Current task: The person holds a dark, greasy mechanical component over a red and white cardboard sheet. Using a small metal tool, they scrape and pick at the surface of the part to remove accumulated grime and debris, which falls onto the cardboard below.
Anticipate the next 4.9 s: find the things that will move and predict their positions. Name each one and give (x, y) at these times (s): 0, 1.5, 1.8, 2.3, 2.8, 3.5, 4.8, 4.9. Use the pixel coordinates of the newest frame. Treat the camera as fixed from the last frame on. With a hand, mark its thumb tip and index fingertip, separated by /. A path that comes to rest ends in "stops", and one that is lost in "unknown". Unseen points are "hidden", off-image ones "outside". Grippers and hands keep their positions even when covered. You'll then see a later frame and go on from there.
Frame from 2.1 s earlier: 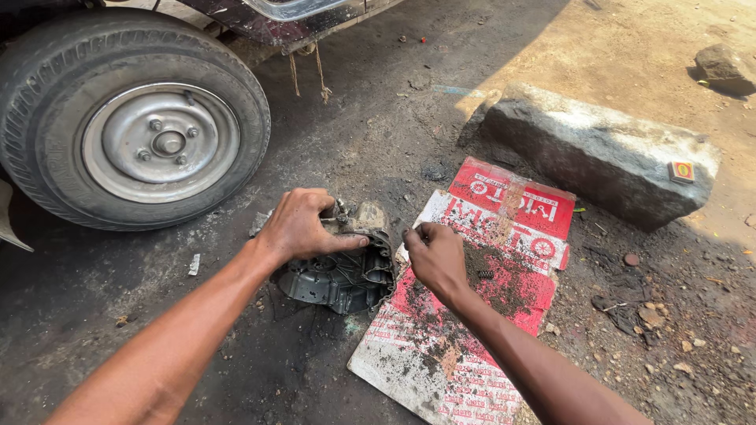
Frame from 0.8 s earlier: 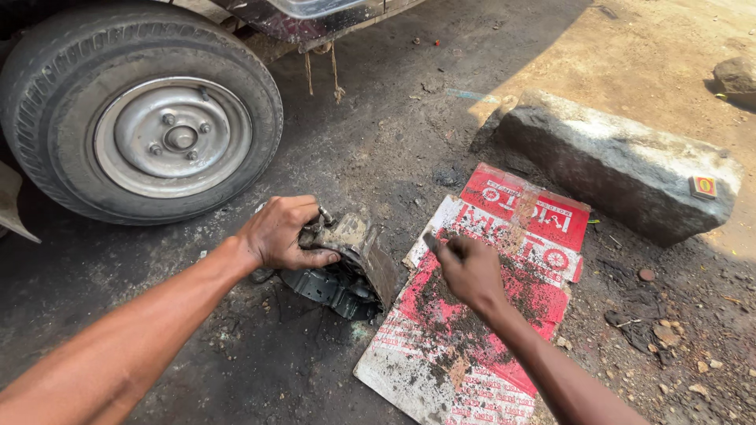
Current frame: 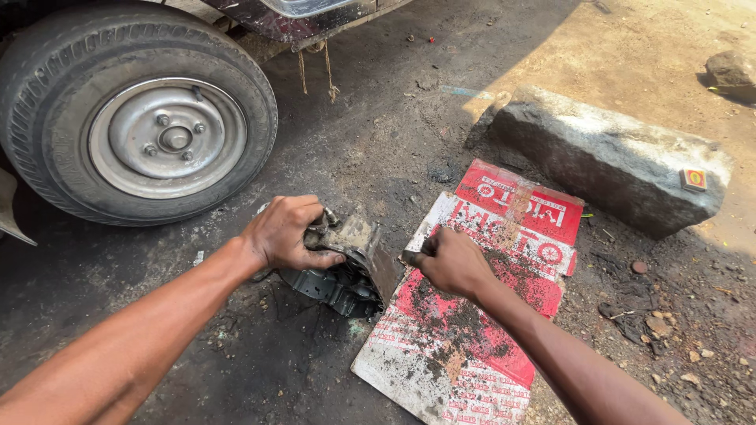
dark greasy metal engine casing: (345, 269) (347, 275) (357, 274) stops
small flat metal scraper blade: (406, 256) (409, 249) (419, 246) (438, 219) (453, 232) (410, 258) (405, 256) (409, 239)
left hand: (339, 261)/(310, 230) (364, 264)/(330, 231) (376, 261)/(343, 227) (376, 271)/(348, 235) (374, 276)/(344, 240) (371, 266)/(344, 234) (369, 265)/(336, 232) (370, 268)/(337, 236)
right hand: (408, 253)/(431, 264) (412, 251)/(428, 276) (420, 248)/(431, 270) (452, 229)/(457, 248) (458, 238)/(469, 250) (431, 272)/(444, 280) (417, 266)/(426, 286) (421, 246)/(428, 266)

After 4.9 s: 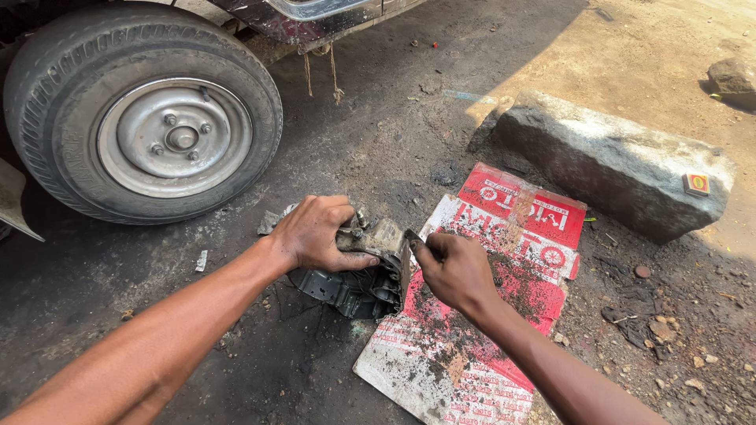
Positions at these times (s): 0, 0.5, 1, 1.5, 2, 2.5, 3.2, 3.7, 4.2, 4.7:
dark greasy metal engine casing: (354, 274) (358, 272) (363, 273) (371, 278) (376, 277) (381, 277) (388, 273) (395, 274) (398, 277) (396, 288)
small flat metal scraper blade: (410, 237) (417, 254) (420, 245) (409, 251) (424, 250) (431, 259) (437, 245) (443, 249) (440, 252) (430, 264)
left hand: (371, 265)/(338, 233) (380, 261)/(345, 229) (392, 265)/(358, 230) (402, 273)/(368, 236) (413, 273)/(374, 235) (421, 275)/(382, 233) (432, 266)/(394, 224) (439, 267)/(401, 230) (446, 274)/(411, 237) (437, 284)/(412, 239)
right hand: (422, 244)/(429, 265) (428, 264)/(440, 280) (428, 249)/(428, 239) (417, 254)/(418, 244) (434, 253)/(441, 252) (440, 264)/(448, 264) (444, 249)/(453, 251) (454, 253)/(459, 250) (448, 255)/(453, 244) (436, 268)/(450, 263)

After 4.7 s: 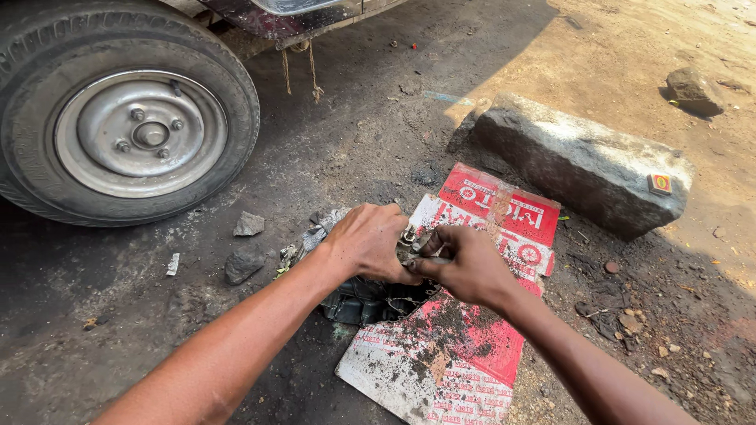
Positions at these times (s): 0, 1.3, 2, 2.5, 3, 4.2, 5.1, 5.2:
small flat metal scraper blade: (410, 263) (410, 244) hidden hidden (418, 241) (420, 238) (415, 237) (406, 245)
left hand: (417, 283)/(391, 237) (419, 252)/(384, 228) (397, 249)/(381, 223) (408, 250)/(385, 223) (411, 249)/(386, 223) (403, 253)/(383, 223) (383, 261)/(375, 234) (381, 258)/(373, 231)
right hand: (416, 266)/(430, 262) (417, 245)/(421, 249) (417, 239)/(416, 251) (422, 241)/(422, 253) (431, 244)/(433, 242) (428, 236)/(434, 234) (427, 242)/(424, 247) (416, 250)/(414, 258)

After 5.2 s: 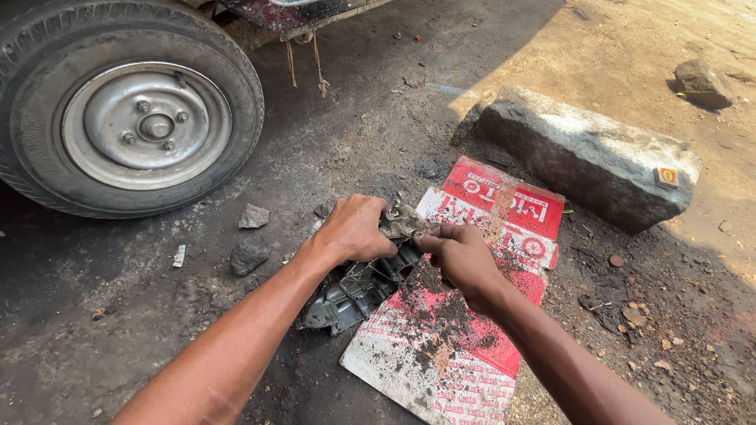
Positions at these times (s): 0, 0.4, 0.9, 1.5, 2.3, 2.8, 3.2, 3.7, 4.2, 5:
dark greasy metal engine casing: (369, 274) (362, 281) (369, 280) (367, 276) (365, 278) (372, 275) (398, 292) (403, 298) (444, 298) (408, 272)
small flat metal scraper blade: (412, 236) (405, 237) (406, 236) (406, 235) (414, 213) (451, 208) (453, 255) (472, 262) (486, 254) (437, 296)
left hand: (387, 250)/(379, 223) (384, 253)/(374, 232) (387, 253)/(380, 235) (387, 246)/(379, 235) (385, 243)/(374, 232) (382, 259)/(378, 243) (415, 293)/(417, 254) (406, 264)/(417, 257) (408, 262)/(439, 257) (372, 210)/(401, 209)
right hand: (422, 241)/(420, 250) (415, 248)/(416, 242) (421, 245)/(419, 238) (419, 241)/(420, 237) (428, 215)/(422, 228) (462, 215)/(461, 210) (461, 257)/(456, 243) (477, 272)/(470, 257) (497, 265)/(491, 250) (444, 312)/(460, 304)

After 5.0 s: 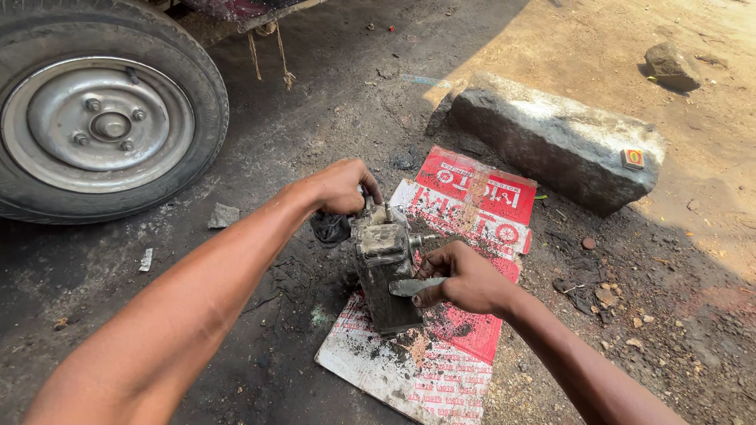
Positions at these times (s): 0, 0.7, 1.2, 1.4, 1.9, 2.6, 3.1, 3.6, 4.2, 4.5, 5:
small flat metal scraper blade: (412, 287) (393, 283) (402, 245) (394, 249) (392, 254) (395, 270) (405, 253) (398, 261) (387, 267) (389, 271) (387, 283)
left hand: (346, 203)/(377, 201) (413, 202)/(389, 193) (400, 206)/(377, 189) (395, 208)/(373, 190) (387, 207)/(371, 213) (384, 206)/(369, 212) (387, 207)/(374, 214) (385, 207)/(364, 195) (381, 206)/(373, 212) (386, 209)/(379, 214) (399, 206)/(366, 179)
right hand: (420, 304)/(436, 294) (393, 303)/(409, 301) (411, 255)/(420, 257) (405, 261)/(433, 272) (397, 264)/(423, 271) (416, 269)/(437, 277) (419, 259)/(447, 262) (414, 267)/(438, 269) (396, 271)/(431, 270) (394, 275)/(433, 276) (387, 288)/(421, 296)

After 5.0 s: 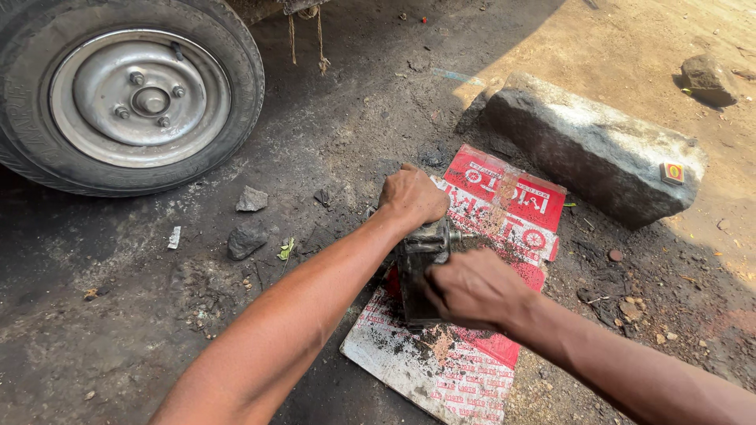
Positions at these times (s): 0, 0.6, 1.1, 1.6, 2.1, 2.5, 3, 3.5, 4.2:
small flat metal scraper blade: (419, 277) (427, 250) (426, 296) (427, 261) (426, 256) (432, 291) (424, 287) (432, 249) (432, 279)
left hand: (432, 200)/(398, 170) (434, 196)/(398, 172) (431, 200)/(394, 167) (434, 197)/(396, 177) (428, 199)/(393, 178) (417, 196)/(388, 177) (420, 196)/(389, 176) (427, 195)/(394, 176) (430, 195)/(397, 173)
right hand: (420, 283)/(453, 294) (437, 264)/(462, 269) (450, 302)/(466, 305) (450, 271)/(465, 272) (447, 274)/(464, 272) (453, 298)/(469, 296) (448, 296)/(463, 290) (456, 263)/(469, 262) (450, 290)/(461, 279)

